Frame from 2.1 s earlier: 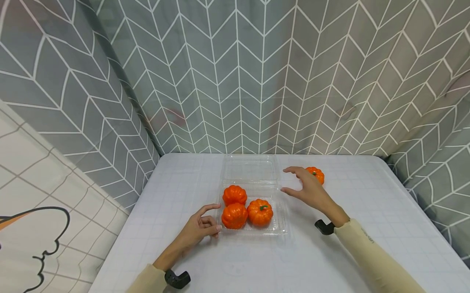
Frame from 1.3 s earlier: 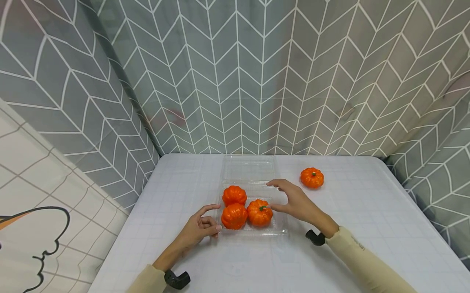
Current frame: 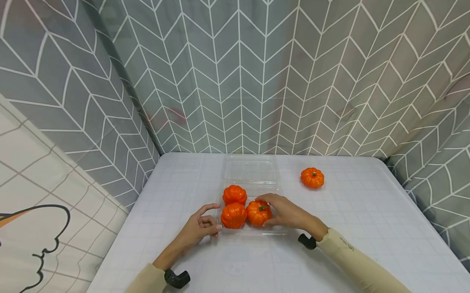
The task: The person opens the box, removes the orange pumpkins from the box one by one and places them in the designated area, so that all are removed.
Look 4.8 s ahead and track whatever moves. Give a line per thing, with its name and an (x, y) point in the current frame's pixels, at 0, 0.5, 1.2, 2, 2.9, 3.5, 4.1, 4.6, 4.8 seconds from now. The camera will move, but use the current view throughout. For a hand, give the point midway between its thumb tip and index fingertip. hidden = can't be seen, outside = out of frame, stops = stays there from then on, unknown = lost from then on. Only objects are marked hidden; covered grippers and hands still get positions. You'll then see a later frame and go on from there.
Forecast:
small orange pumpkin: (258, 213) (258, 213) (260, 211) (264, 204) (273, 197) (279, 194) (288, 192) (298, 190) (303, 188)
right hand: (259, 215) (256, 216) (257, 213) (262, 206) (272, 199) (277, 196) (286, 194) (299, 191) (304, 190)

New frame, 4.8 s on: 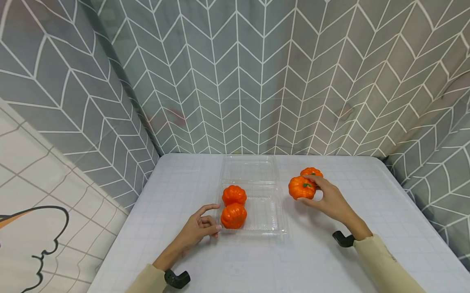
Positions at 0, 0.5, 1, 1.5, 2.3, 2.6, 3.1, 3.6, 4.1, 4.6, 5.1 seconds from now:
small orange pumpkin: (302, 188) (312, 187) (323, 185) (332, 182) (340, 179) stops
right hand: (303, 190) (313, 188) (323, 186) (334, 182) (341, 178) (343, 176) (344, 176) (342, 176) (342, 174) (342, 172) (332, 172)

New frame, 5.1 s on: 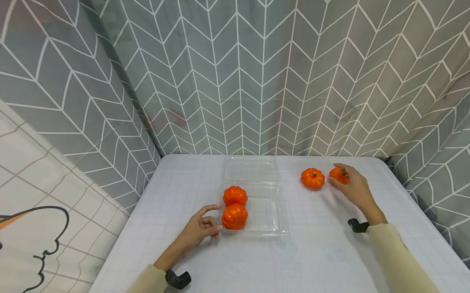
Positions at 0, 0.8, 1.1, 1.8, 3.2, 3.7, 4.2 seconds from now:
right hand: (333, 173) (305, 179) (295, 181) (272, 188) (239, 212) (236, 215) (233, 217)

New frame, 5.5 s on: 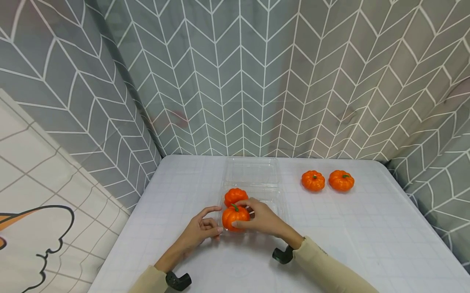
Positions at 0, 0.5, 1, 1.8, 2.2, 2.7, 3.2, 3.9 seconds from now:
small orange pumpkin: (236, 218) (239, 213) (244, 209) (256, 204) (262, 201) (270, 200) (283, 197) (300, 196)
right hand: (233, 216) (235, 212) (241, 208) (253, 203) (259, 201) (268, 200) (280, 198) (298, 196)

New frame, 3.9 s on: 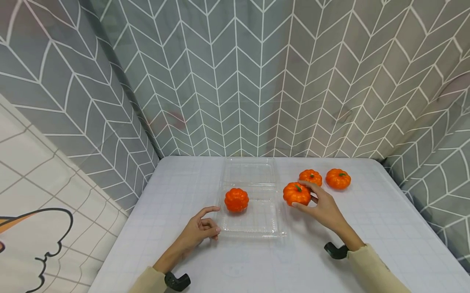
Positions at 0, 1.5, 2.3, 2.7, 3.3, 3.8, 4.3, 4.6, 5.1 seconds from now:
small orange pumpkin: (297, 195) (317, 199) stops
right hand: (295, 194) (317, 199) (316, 200) (319, 197) (314, 187) (299, 186) (280, 189) (270, 190) (254, 195)

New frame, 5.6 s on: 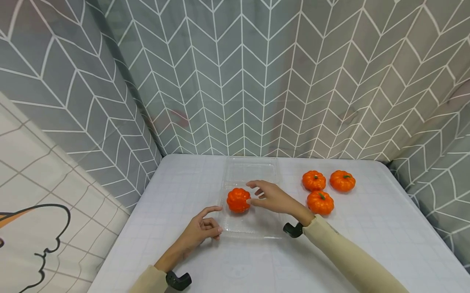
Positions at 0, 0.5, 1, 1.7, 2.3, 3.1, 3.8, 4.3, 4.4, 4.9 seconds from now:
small orange pumpkin: (239, 200) (236, 201) (236, 211) (236, 218) (238, 208) (246, 199) (258, 194) (265, 195) (267, 195) (276, 194)
right hand: (246, 195) (237, 197) (234, 207) (234, 219) (234, 209) (243, 201) (255, 195) (263, 195) (265, 195) (274, 194)

